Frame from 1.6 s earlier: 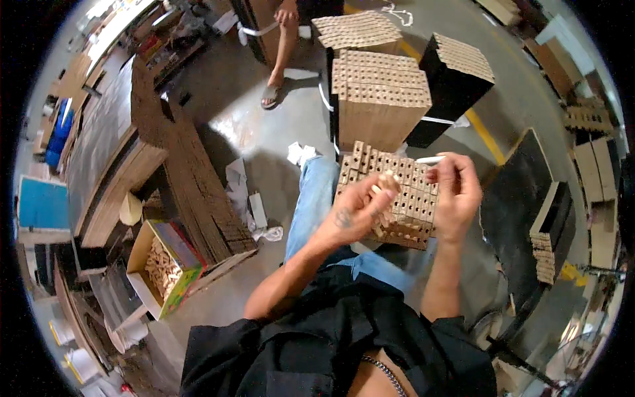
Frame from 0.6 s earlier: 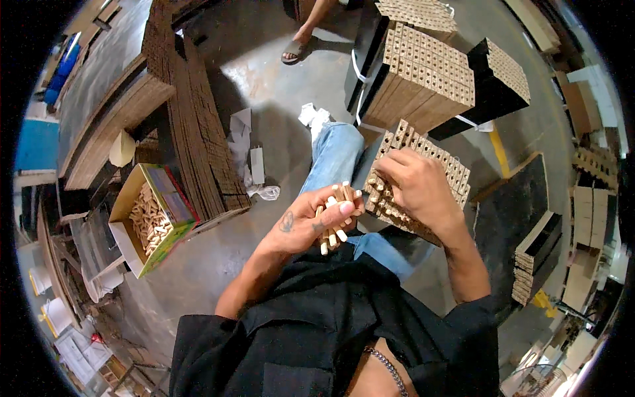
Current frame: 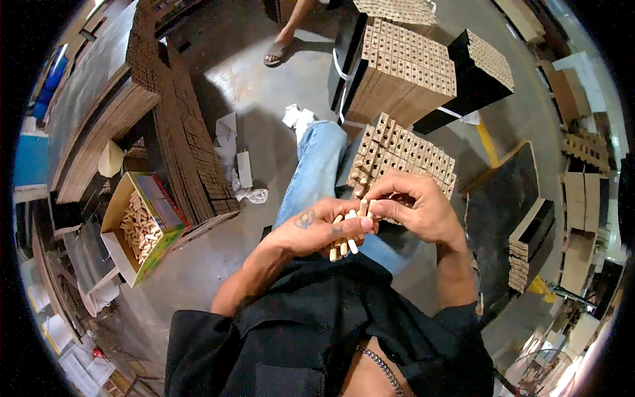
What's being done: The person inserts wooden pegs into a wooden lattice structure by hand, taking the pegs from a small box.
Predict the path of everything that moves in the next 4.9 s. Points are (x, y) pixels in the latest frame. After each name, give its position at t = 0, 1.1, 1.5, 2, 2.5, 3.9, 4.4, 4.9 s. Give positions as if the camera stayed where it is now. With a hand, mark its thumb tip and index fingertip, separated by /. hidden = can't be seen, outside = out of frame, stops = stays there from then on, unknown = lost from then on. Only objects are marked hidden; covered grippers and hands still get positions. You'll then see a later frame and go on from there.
bunch of wooden pegs: (346, 230) (328, 219) (353, 237) (347, 230) (349, 227) (343, 215) (346, 234) (344, 228)
wooden peg: (363, 207) (368, 165) hidden hidden hidden hidden hidden hidden
wooden peg: hidden hidden hidden hidden hidden hidden (372, 214) (389, 178)
left hand: (371, 219)/(370, 229) (344, 207)/(348, 215) (380, 221)/(377, 229) (368, 212)/(368, 225) (373, 212)/(372, 224) (354, 186)/(361, 196) (366, 212)/(369, 223) (364, 204)/(368, 217)
right hand: (373, 208)/(369, 198) (371, 166)/(376, 161) (374, 210)/(373, 200) (387, 162)/(390, 154) (379, 169)/(382, 162) (384, 175)/(391, 174) (379, 219)/(376, 201) (401, 176)/(403, 172)

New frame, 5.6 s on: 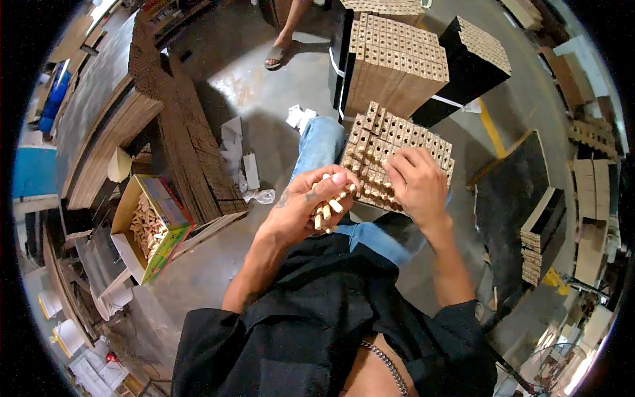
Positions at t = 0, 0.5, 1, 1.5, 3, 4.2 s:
bunch of wooden pegs: (328, 203) (355, 222) (337, 204) (321, 215) (385, 144) (379, 134)
wooden peg: hidden (385, 202) (398, 162) hidden hidden hidden
left hand: (342, 172)/(355, 188) (371, 191)/(377, 205) (348, 174)/(354, 192) (326, 183)/(339, 197) (384, 111)/(395, 123) (376, 103)/(389, 114)
right hand: (388, 168)/(390, 159) (393, 204)/(394, 190) (405, 162)/(408, 161) (398, 170)/(402, 159) (400, 170)/(406, 163) (414, 169)/(417, 161)

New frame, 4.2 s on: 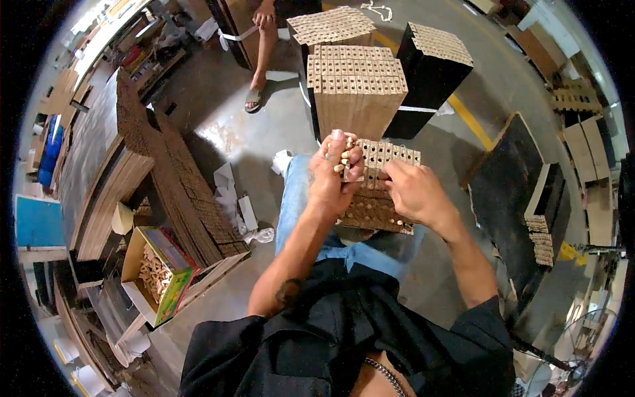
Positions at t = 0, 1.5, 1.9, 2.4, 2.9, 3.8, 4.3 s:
bunch of wooden pegs: (344, 160) (346, 156) (348, 156) (355, 161) (350, 162) (368, 177) (366, 177)
wooden peg: hidden hidden hidden hidden hidden (378, 157) (408, 191)
left hand: (335, 131)/(351, 138) (338, 128)/(349, 140) (340, 131)/(351, 142) (357, 138)/(363, 151) (347, 135)/(358, 146) (372, 143)/(384, 163) (367, 140)/(378, 164)
right hand: (387, 185)/(389, 176) (398, 186)/(398, 181) (394, 191)/(392, 189) (380, 166)/(379, 155) (403, 182)/(406, 178) (385, 164)/(384, 150) (418, 185)/(420, 184)

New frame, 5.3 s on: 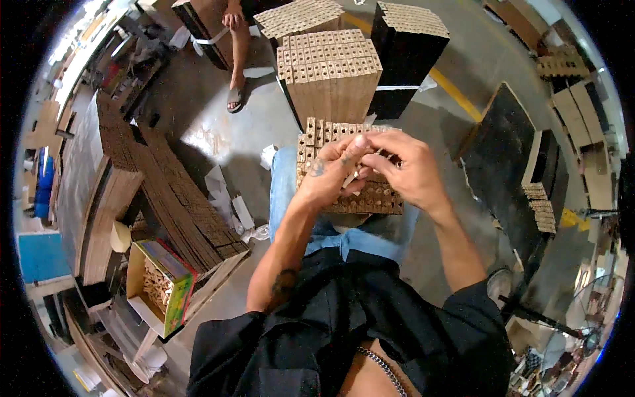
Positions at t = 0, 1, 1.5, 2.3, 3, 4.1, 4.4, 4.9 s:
bunch of wooden pegs: (352, 174) (347, 167) (348, 172) (349, 172) (339, 168) (352, 198) (344, 187) (335, 191)
wooden peg: hidden hidden hidden hidden hidden (371, 211) (393, 197) hidden
left hand: (360, 135)/(378, 146) (352, 132)/(372, 139) (351, 131)/(370, 140) (346, 126)/(367, 147) (335, 128)/(357, 146) (345, 161)/(365, 172) (335, 154)/(355, 160) (331, 148)/(357, 152)
right hand: (368, 157)/(370, 144) (404, 181)/(396, 175) (363, 175)/(358, 157) (354, 165)/(359, 155) (409, 166)/(416, 166) (372, 219)/(380, 207) (402, 204)/(405, 200) (413, 174)/(416, 170)

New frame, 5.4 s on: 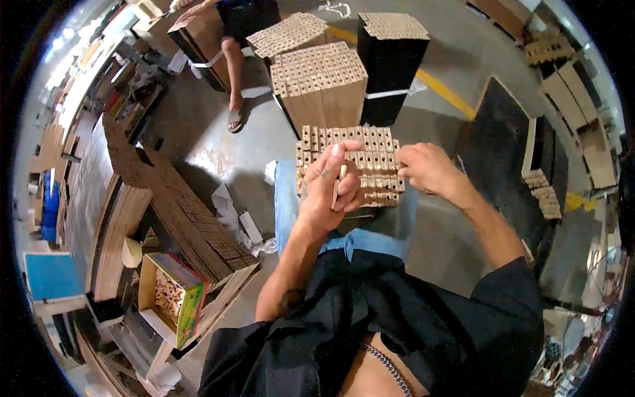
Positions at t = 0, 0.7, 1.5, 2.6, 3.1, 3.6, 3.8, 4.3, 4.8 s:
bunch of wooden pegs: (338, 187) hidden hidden (336, 173) hidden hidden hidden (335, 177) hidden
wooden peg: hidden (400, 147) (395, 160) hidden hidden hidden hidden hidden hidden
wooden peg: hidden hidden hidden hidden (330, 155) (370, 155) (381, 166) (390, 159) hidden
left hand: (335, 146)/(359, 147) (341, 163)/(360, 167) (333, 155)/(353, 155) (344, 169)/(349, 168) (335, 160)/(345, 165) (367, 157)/(372, 166) (383, 172)/(380, 185) (339, 175)/(351, 165) (335, 177)/(351, 184)
right hand: (403, 171)/(403, 165) (406, 148)/(408, 149) (398, 155)/(402, 153) (407, 149)/(409, 144) (407, 161)/(402, 150) (406, 160)/(402, 144) (386, 168)/(380, 156) (396, 152)/(397, 148) (389, 158)/(392, 154)

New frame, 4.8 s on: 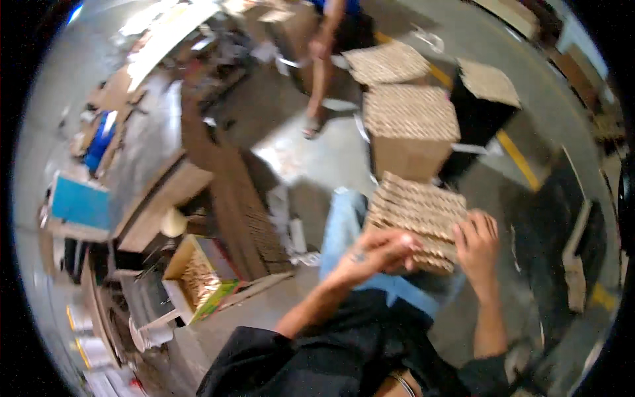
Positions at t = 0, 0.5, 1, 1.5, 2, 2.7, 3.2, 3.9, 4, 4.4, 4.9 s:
wooden peg: hidden hidden hidden hidden hidden (353, 219) (392, 244) (457, 254) (453, 252) hidden hidden
left hand: (408, 237)/(418, 246) (412, 240)/(422, 227) (384, 225)/(397, 217) (390, 224)/(399, 205) (412, 220)/(422, 215) (357, 226)/(354, 196) (403, 257)/(391, 202) (401, 276)/(403, 241) (380, 268)/(377, 241) (270, 258)/(271, 251) (212, 260)/(202, 248)
right hand: (458, 228)/(462, 224) (449, 233)/(450, 225) (460, 222)/(463, 216) (451, 225)/(453, 225) (414, 259)/(419, 249) (442, 222)/(449, 220) (443, 225)/(446, 216) (464, 251)/(468, 249) (460, 250)/(464, 247) (467, 249)/(468, 245) (459, 256)/(459, 250)

